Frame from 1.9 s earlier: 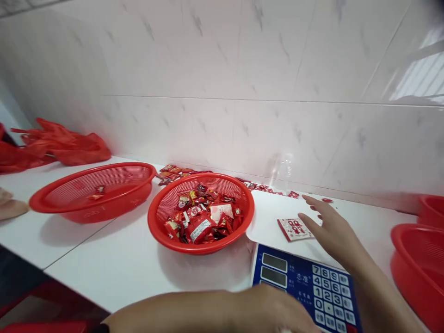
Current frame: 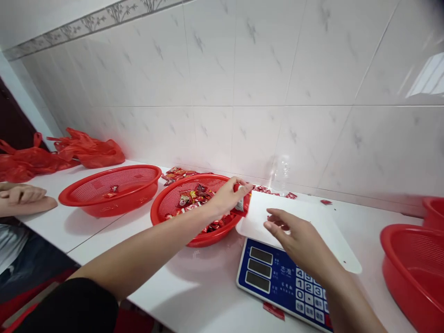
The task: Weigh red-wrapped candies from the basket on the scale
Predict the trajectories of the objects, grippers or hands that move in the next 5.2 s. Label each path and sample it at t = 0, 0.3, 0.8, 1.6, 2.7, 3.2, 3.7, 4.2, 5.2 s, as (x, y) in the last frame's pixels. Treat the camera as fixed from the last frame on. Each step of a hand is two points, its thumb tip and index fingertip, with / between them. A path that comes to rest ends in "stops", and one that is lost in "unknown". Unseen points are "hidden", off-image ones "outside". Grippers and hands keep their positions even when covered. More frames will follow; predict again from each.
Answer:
red packet with round gold emblem: (242, 199) (274, 206) (279, 207) (306, 225) stops
left hand: (252, 185)/(248, 188) (282, 199)/(274, 193) (283, 208)/(275, 197) (200, 215)/(198, 206) unknown
right hand: (268, 221)/(267, 212) (278, 211)/(280, 223) (280, 213)/(278, 214) (300, 216)/(301, 208) (294, 216)/(292, 210) (294, 218)/(292, 211) (293, 218)/(291, 211) (294, 218)/(291, 211) (310, 213)/(308, 206)

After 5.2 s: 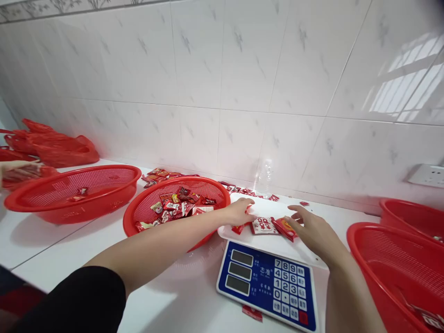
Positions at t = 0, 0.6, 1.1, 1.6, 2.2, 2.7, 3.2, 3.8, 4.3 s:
few small orange-red candies: (239, 228) (250, 219) (253, 215) stops
left hand: (258, 219)/(255, 204) (252, 221)/(256, 206) (252, 220)/(256, 204) (206, 218)/(213, 210) (188, 210)/(195, 207) (191, 244)/(203, 230) (205, 230)/(204, 227) (197, 210)/(197, 208) (204, 197)/(203, 195)
right hand: (288, 216)/(287, 210) (282, 230)/(280, 223) (279, 232)/(275, 217) (278, 227)/(275, 215) stops

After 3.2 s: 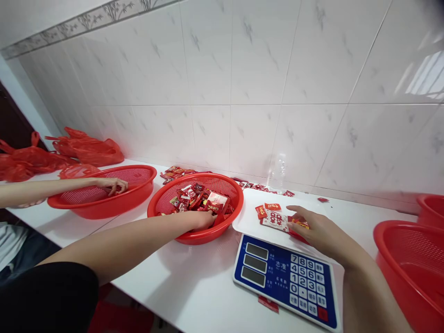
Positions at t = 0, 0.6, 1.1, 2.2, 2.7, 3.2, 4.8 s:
dark red snack packet: hidden hidden hidden hidden (264, 188) (265, 203) (251, 204)
handful of small dark red candies: hidden (210, 197) (209, 190) (276, 207) stops
left hand: (220, 222)/(218, 219) (211, 203)/(211, 201) (218, 191)/(216, 189) (280, 190)/(272, 196) (266, 171)/(267, 174) (266, 194)/(263, 187) (255, 192)/(252, 179)
right hand: (291, 222)/(286, 209) (293, 220)/(288, 208) (293, 221)/(288, 208) (301, 216)/(296, 203) (302, 211)/(300, 200) (281, 209)/(273, 204) unknown

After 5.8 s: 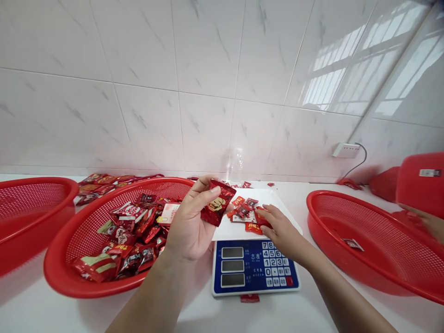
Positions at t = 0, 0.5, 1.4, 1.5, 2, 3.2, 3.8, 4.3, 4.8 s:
red packet with round gold emblem: (262, 217) (262, 217) (262, 217) (262, 217) (261, 211) (269, 207) stops
dark red snack packet: (217, 202) (224, 201) (233, 190) (227, 186) (229, 189) (231, 192) stops
left hand: (221, 192)/(216, 180) (229, 190)/(223, 181) (231, 186)/(225, 173) (224, 183)/(219, 171) (223, 184)/(220, 172) (226, 186)/(221, 174) stops
right hand: (263, 225)/(255, 212) (254, 217)/(250, 201) (275, 189)/(272, 194) (274, 196)/(271, 196) (261, 214)/(258, 206) (251, 231)/(239, 212) (218, 227)/(218, 210) (220, 227)/(220, 213) (219, 227)/(218, 209)

